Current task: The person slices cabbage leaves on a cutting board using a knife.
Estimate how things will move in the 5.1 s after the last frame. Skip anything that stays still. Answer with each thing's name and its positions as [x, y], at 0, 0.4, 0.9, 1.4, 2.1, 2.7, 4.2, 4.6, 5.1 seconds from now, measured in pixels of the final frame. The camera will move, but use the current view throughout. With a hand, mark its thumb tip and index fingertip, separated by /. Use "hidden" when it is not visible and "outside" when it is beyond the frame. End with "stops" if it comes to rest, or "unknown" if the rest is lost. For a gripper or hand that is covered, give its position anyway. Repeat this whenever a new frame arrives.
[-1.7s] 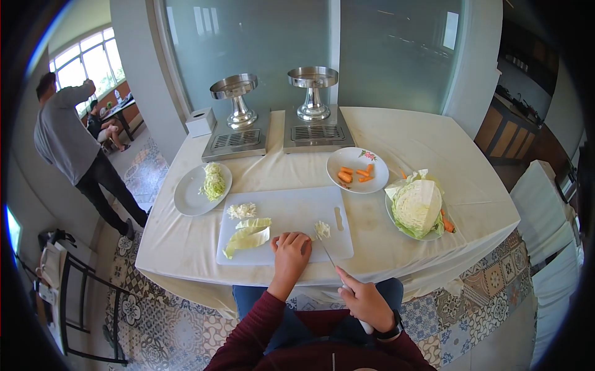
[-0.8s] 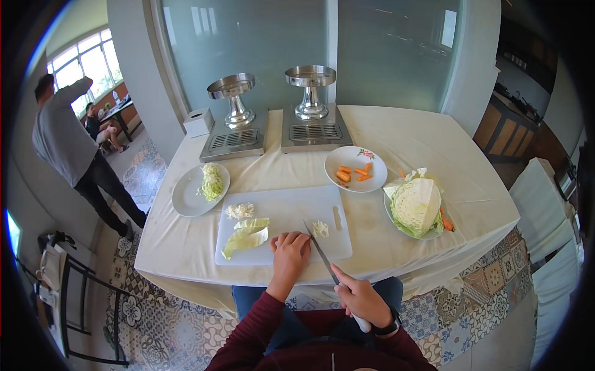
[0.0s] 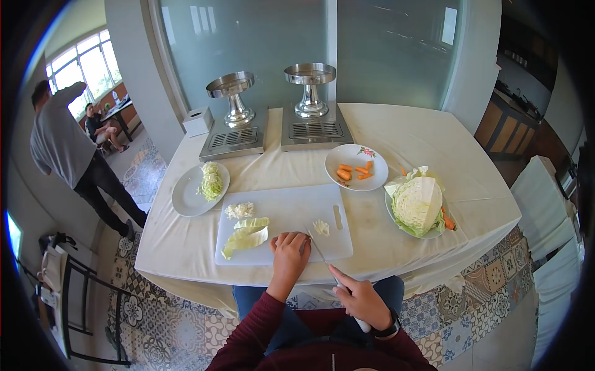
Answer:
white-handled kitchen knife: [330, 267] [331, 271] [328, 261] [341, 253] [342, 258] [348, 271] [350, 266] [296, 227] [274, 224]
small bunch of chopped cabbage: [322, 227] [322, 227] [322, 227] [322, 227] [322, 227] [322, 227] [316, 226] [253, 195] [237, 202]
left hand: [308, 242]/[306, 240] [308, 242]/[306, 240] [306, 242]/[304, 238] [307, 237]/[308, 231] [315, 237]/[320, 236] [296, 220]/[301, 206] [312, 229]/[319, 221] [254, 198]/[257, 188] [243, 201]/[243, 191]
right hand: [336, 290]/[332, 267] [338, 292]/[332, 269] [337, 282]/[329, 260] [350, 280]/[341, 256] [350, 283]/[338, 262] [360, 295]/[355, 269] [367, 271]/[352, 256] [307, 222]/[293, 213] [277, 222]/[269, 210]

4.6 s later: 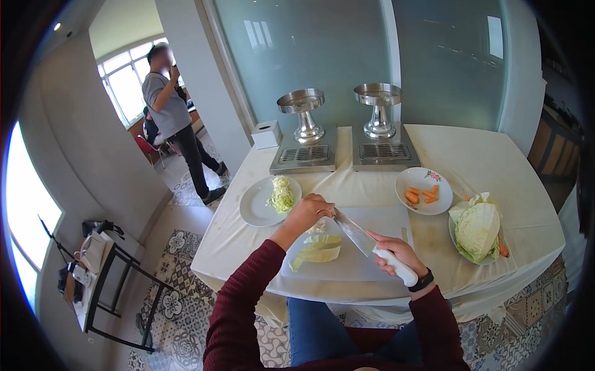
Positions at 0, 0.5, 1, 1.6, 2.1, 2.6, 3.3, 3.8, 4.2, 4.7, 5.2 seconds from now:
white-handled kitchen knife: [368, 246] [347, 242] [347, 240] [347, 243] [347, 242] [354, 245] [360, 251] [376, 266] [399, 268] [423, 249] [425, 250]
small bunch of chopped cabbage: [328, 212] [311, 217] [314, 223] stops
left hand: [329, 215]/[333, 206] [315, 217]/[316, 207] [308, 218]/[310, 211] [312, 217]/[314, 214] [311, 217]/[315, 212] [308, 223]/[308, 220] [302, 221]/[299, 220] [302, 217]/[301, 215] [309, 229]/[310, 223] [309, 238]/[306, 230] [312, 263]/[305, 259]
right hand: [381, 243]/[367, 233] [351, 240]/[342, 228] [350, 241]/[344, 227] [352, 241]/[342, 229] [351, 242]/[341, 229] [359, 245]/[350, 230] [368, 255]/[359, 238] [384, 273]/[376, 254] [406, 276]/[401, 256] [430, 258]/[425, 239] [433, 256]/[428, 239]

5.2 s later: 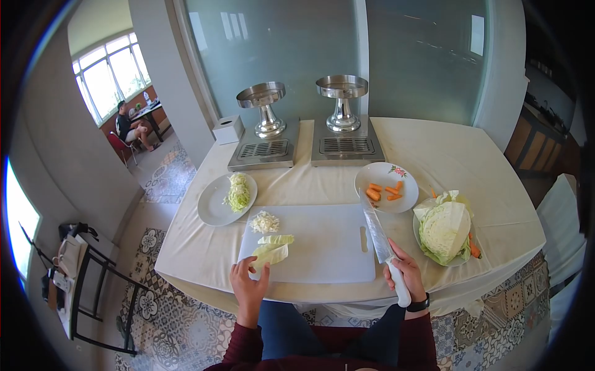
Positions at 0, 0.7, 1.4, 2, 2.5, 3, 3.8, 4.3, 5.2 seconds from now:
white-handled kitchen knife: [385, 252] [386, 254] [384, 253] [384, 253] [384, 251] [386, 260] [386, 255] [386, 255] [353, 276]
wide curved cabbage leaf strip: [271, 255] [324, 246] [323, 248] [323, 251] [311, 253] [304, 255] [308, 258] [305, 259] [325, 250]
left hand: [264, 264]/[256, 261] [315, 248]/[314, 245] [309, 223]/[311, 221] [316, 279]/[313, 262] [298, 262]/[298, 260] [285, 255]/[288, 253] [292, 261]/[291, 256] [296, 264]/[288, 250] [312, 262]/[316, 247]
right hand: [393, 259]/[389, 240] [394, 258]/[389, 240] [392, 259]/[388, 239] [389, 263]/[386, 241] [391, 264]/[388, 240] [388, 270]/[387, 243] [389, 269]/[388, 243] [389, 267]/[388, 243] [356, 295]/[357, 264]

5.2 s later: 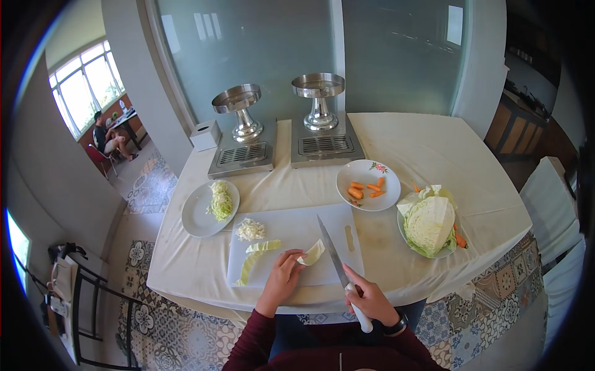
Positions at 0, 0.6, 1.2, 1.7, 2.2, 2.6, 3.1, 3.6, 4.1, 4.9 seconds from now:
white-handled kitchen knife: [343, 276] [337, 276] [328, 273] [329, 273] [328, 272] [325, 271] [326, 273] [325, 271] [325, 273] [329, 274]
right hand: [348, 295]/[345, 265] [340, 295]/[336, 268] [335, 297]/[330, 272] [334, 297]/[330, 271] [333, 298]/[330, 273] [330, 297]/[327, 272] [330, 298]/[329, 273] [330, 298]/[327, 275] [329, 298]/[329, 274] [334, 299]/[331, 277]

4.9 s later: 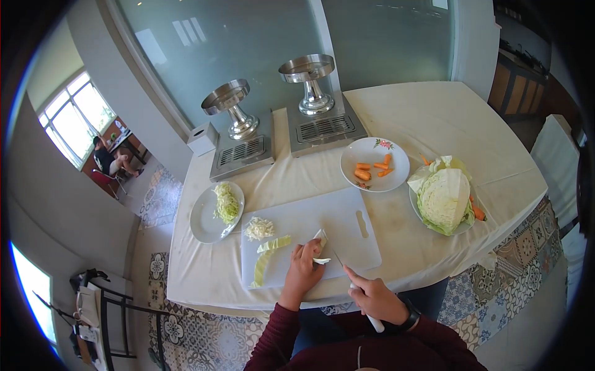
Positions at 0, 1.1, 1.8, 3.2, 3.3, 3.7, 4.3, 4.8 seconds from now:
white-handled kitchen knife: [343, 266] [350, 270] [347, 271] [347, 269] [347, 269] [346, 272] [345, 266] [354, 273]
left hand: [318, 263]/[319, 241] [321, 261]/[317, 248] [322, 262]/[317, 248] [319, 262]/[321, 256] stops
right hand: [351, 292]/[346, 269] [359, 295]/[352, 269] [357, 295]/[348, 269] [356, 296]/[350, 271] [355, 296]/[349, 272] [353, 298]/[350, 272] [353, 291]/[347, 267] [366, 299]/[358, 274]

